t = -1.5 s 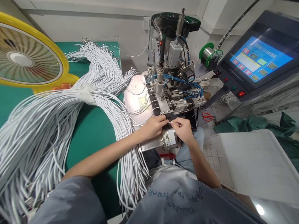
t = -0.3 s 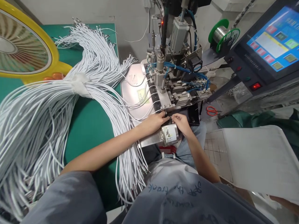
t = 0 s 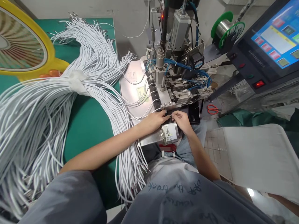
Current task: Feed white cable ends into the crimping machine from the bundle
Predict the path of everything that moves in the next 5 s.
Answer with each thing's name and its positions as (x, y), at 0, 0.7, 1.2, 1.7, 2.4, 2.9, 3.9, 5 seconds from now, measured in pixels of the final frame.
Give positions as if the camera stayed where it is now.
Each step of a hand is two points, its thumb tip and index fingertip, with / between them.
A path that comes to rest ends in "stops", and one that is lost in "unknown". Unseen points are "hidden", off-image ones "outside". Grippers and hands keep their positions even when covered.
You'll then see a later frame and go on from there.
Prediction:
white cable: (170, 116) (169, 116) (164, 111) (167, 117) (165, 117) (167, 117) (164, 111) (147, 115)
white cable: hidden hidden hidden hidden hidden (144, 153) (163, 132) (172, 122)
left hand: (160, 119)/(168, 117) (160, 119)/(168, 116) (158, 114)/(168, 112) (157, 121)/(157, 123) (156, 120)/(157, 122) (156, 120)/(157, 123) (163, 117)/(162, 119) (173, 124)/(174, 127)
right hand: (171, 114)/(172, 116) (171, 114)/(170, 115) (169, 111)/(169, 112) (172, 114)/(172, 117) (180, 115)/(179, 119) (146, 155)/(145, 158) (170, 135)/(171, 136) (173, 121)/(171, 123)

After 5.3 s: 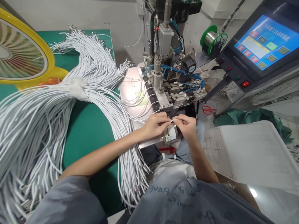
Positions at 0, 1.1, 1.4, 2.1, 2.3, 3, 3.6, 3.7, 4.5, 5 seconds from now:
white cable: (171, 121) (170, 119) (171, 117) (170, 117) (169, 116) (170, 118) (168, 116) stops
left hand: (171, 123)/(173, 125) (170, 122)/(171, 123) (170, 120)/(172, 122) (169, 120)/(170, 123) (167, 119)/(166, 123) (170, 121)/(171, 123) (163, 120)/(167, 119) (164, 119)/(168, 118) (161, 121)/(166, 118) (161, 121)/(164, 120)
right hand: (173, 119)/(171, 121) (172, 117)/(170, 122) (173, 116)/(170, 118) (173, 117)/(168, 117) (171, 117)/(168, 119) (172, 116)/(171, 121) (170, 116)/(170, 118) (170, 116)/(170, 119) (169, 116)/(170, 118) (168, 115)/(171, 119)

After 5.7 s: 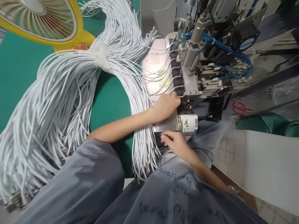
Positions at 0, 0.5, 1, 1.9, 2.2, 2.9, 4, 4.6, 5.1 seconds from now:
white cable: (182, 98) (176, 91) stops
white cable: (156, 138) (180, 127) (195, 102) (194, 104) (192, 102) (190, 102) (192, 99) (193, 102) (191, 104)
left hand: (173, 100)/(174, 101) (190, 112)/(184, 114) (187, 103)/(189, 105) (190, 105)/(193, 107) (187, 105)/(188, 106) (186, 104)/(184, 107) (188, 102)/(190, 103) (189, 105)/(189, 106) (183, 108)/(187, 107)
right hand: (165, 135)/(163, 139) (179, 127)/(178, 131) (199, 101)/(195, 101) (196, 102)/(192, 104) (196, 102)/(191, 108) (194, 101)/(189, 108) (194, 101)/(192, 107) (196, 102)/(192, 104) (192, 105)/(192, 107)

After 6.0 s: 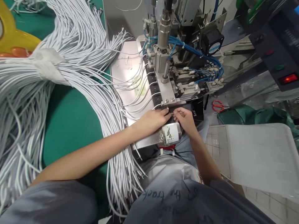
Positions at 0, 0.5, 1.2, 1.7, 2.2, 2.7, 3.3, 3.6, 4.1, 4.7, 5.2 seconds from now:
white cable: (172, 114) (168, 116) (163, 115) (134, 116) stops
white cable: hidden hidden (136, 155) (170, 126) (175, 120) (172, 116) (171, 115) (170, 112) (169, 113) (172, 114) (172, 114)
left hand: (163, 119)/(169, 116) (156, 120)/(156, 124) (156, 117)/(157, 119) (166, 124)/(164, 127) (168, 119)/(172, 120) (168, 117)/(172, 118) (164, 116)/(170, 117) (165, 115)/(169, 116) (162, 115)/(165, 115) (162, 116)/(165, 117) (164, 117)/(169, 116)
right hand: (173, 112)/(173, 114) (173, 111)/(176, 116) (140, 156)/(139, 155) (171, 125)/(170, 123) (176, 120)/(175, 118) (174, 115)/(171, 117) (173, 113)/(173, 119) (173, 112)/(170, 116) (173, 112)/(173, 122) (177, 113)/(173, 115) (174, 114)/(174, 116)

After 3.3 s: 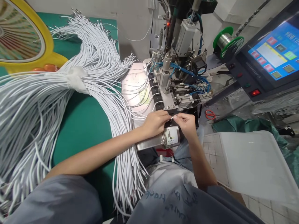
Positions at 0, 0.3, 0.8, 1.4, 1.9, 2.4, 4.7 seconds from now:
white cable: (172, 118) (172, 115) (171, 116) (172, 118) (172, 118) (172, 119) (155, 114)
left hand: (166, 119)/(171, 120) (167, 118)/(170, 120) (165, 119)/(167, 119) (164, 120)/(167, 122) (166, 121)/(169, 121) (165, 122)/(169, 120) (182, 136)/(181, 135)
right hand: (174, 117)/(174, 121) (173, 115)/(171, 119) (173, 116)/(174, 124) (177, 118)/(173, 120) (174, 118)/(173, 120) (173, 118)/(173, 120) (159, 140)/(156, 136)

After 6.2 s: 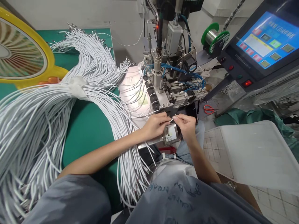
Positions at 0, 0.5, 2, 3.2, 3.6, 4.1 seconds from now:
white cable: (172, 119) (171, 119) (169, 116) (160, 113) (165, 117) (151, 114)
white cable: (150, 154) (150, 154) (150, 154) (149, 151) (155, 149) (176, 124)
left hand: (169, 121)/(173, 122) (166, 120)/(168, 121) (163, 120)/(165, 118) (152, 116)/(154, 118) (168, 124)/(165, 127) (173, 124)/(177, 123)
right hand: (174, 117)/(172, 121) (173, 117)/(174, 124) (170, 115)/(170, 117) (151, 149)/(148, 148) (152, 152)/(151, 150) (177, 124)/(178, 123)

